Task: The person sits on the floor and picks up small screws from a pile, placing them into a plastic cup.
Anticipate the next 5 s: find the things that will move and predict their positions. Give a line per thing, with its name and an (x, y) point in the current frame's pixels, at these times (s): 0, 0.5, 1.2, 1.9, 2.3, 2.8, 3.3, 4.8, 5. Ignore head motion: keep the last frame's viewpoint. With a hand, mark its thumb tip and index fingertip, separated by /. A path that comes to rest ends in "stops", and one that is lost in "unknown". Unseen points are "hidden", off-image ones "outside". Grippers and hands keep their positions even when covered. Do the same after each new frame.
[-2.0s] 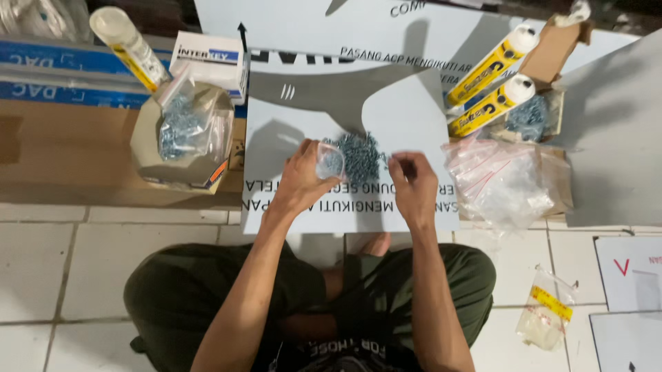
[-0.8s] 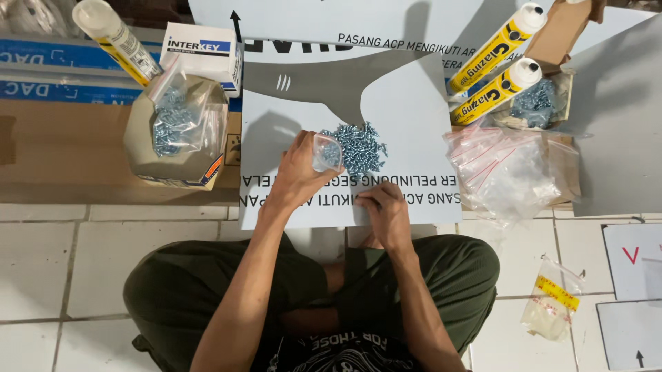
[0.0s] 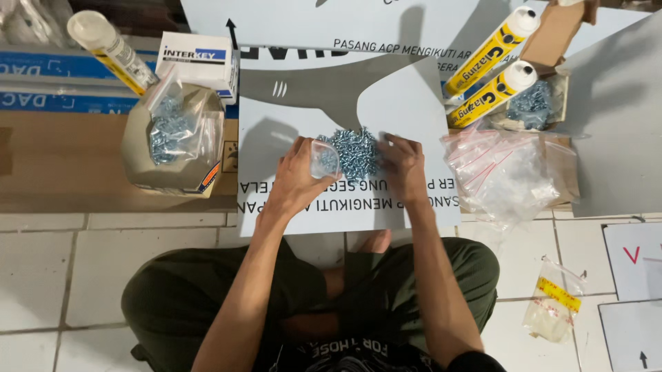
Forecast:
right hand: (390, 155)/(386, 134) (388, 158)/(389, 155) (372, 145)/(367, 133) (374, 180)/(375, 173) (374, 179)/(376, 178) (347, 152)/(350, 147) (382, 176)/(381, 168) (375, 157)/(369, 150) (375, 161)/(375, 157)

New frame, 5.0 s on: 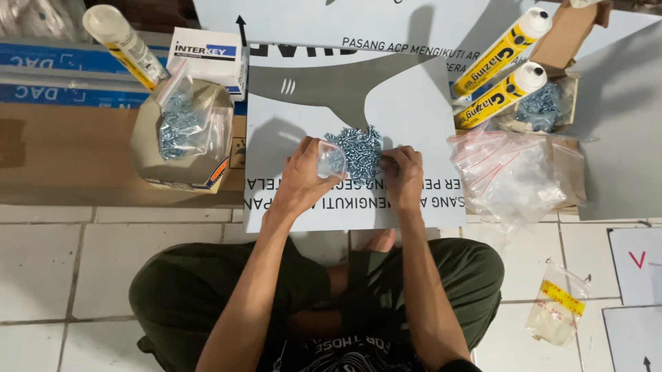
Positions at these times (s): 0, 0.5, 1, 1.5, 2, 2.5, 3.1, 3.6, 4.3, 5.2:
right hand: (381, 160)/(382, 156) (392, 159)/(391, 160) (345, 150)/(347, 145) (382, 149)/(374, 134) (376, 172)/(377, 170) (379, 178)/(383, 172) (359, 149)/(358, 144) (383, 147)/(374, 134) (389, 136)/(389, 129) (371, 175)/(371, 167)

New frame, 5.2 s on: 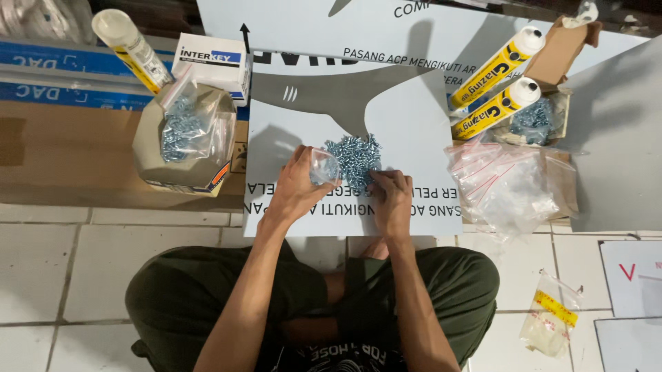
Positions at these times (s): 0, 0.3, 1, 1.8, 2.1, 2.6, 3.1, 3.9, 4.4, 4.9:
small clear plastic zip bag: (325, 168) (324, 169) (325, 168) (325, 167) (327, 167) (327, 168) (332, 158) (327, 143) stops
left hand: (335, 182)/(326, 158) (335, 180)/(326, 159) (335, 182)/(325, 159) (334, 181)/(326, 157) (335, 184)/(328, 159) (336, 182)/(329, 159) (341, 173)/(332, 154) (340, 158)/(326, 137) stops
right hand: (370, 183)/(370, 174) (376, 174)/(374, 170) (389, 172)/(391, 159) (363, 158)/(357, 143) (373, 196)/(377, 180) (381, 181)/(381, 182) (334, 148)/(335, 140) (381, 173)/(384, 160) (385, 158)/(387, 154) (368, 136)/(353, 120)

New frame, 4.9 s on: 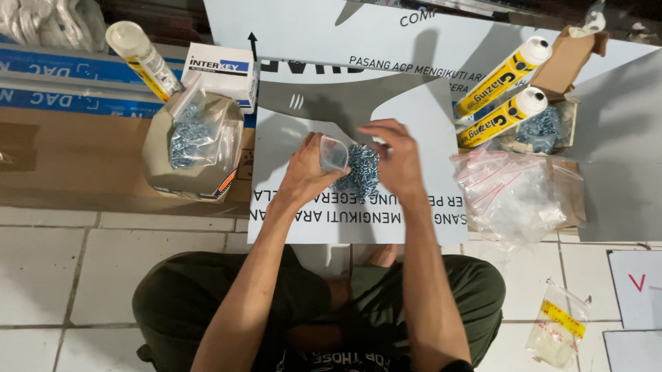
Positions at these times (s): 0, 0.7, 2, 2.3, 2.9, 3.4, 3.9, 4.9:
right hand: (373, 144)/(358, 129) (388, 153)/(388, 148) (386, 167)/(386, 161) (345, 155)/(349, 143) (378, 171)/(372, 158) (376, 166)/(376, 163) (389, 141)/(382, 119) (329, 142)/(325, 134)

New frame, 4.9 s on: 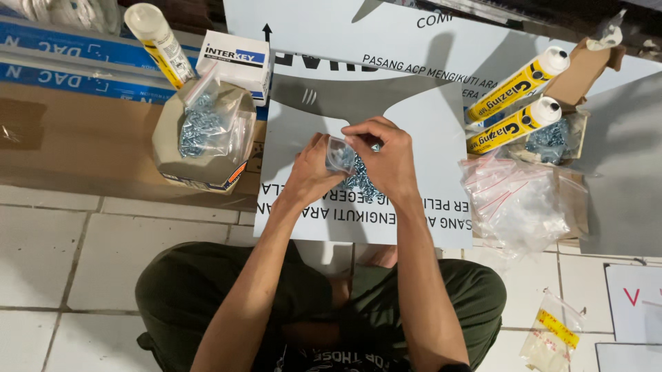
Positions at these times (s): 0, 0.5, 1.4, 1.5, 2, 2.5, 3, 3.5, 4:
right hand: (347, 139)/(343, 131) (341, 146)/(346, 128) (413, 188)/(411, 178) (412, 191)/(409, 180) (401, 191)/(399, 188) (391, 201)/(393, 197) (394, 201)/(394, 200) (403, 181)/(403, 174) (390, 184)/(390, 181)

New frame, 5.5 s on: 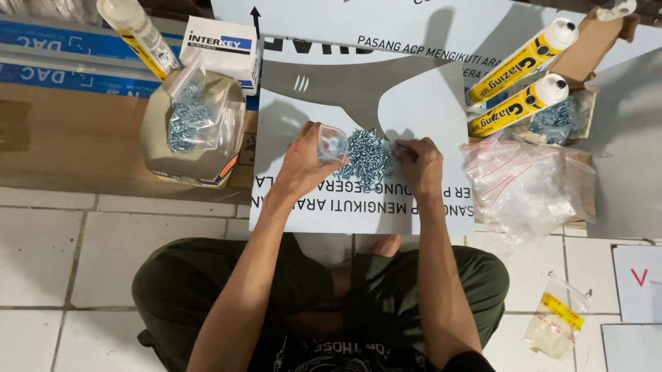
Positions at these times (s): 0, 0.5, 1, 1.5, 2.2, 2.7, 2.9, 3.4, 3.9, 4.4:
right hand: (399, 150)/(399, 143) (355, 132)/(357, 126) (391, 143)/(387, 137) (394, 150)/(395, 151) (341, 129)/(341, 133) (378, 178)/(380, 151) (378, 180)/(381, 166) (393, 159)/(393, 154) (368, 135)/(376, 130) (388, 180)/(390, 158)

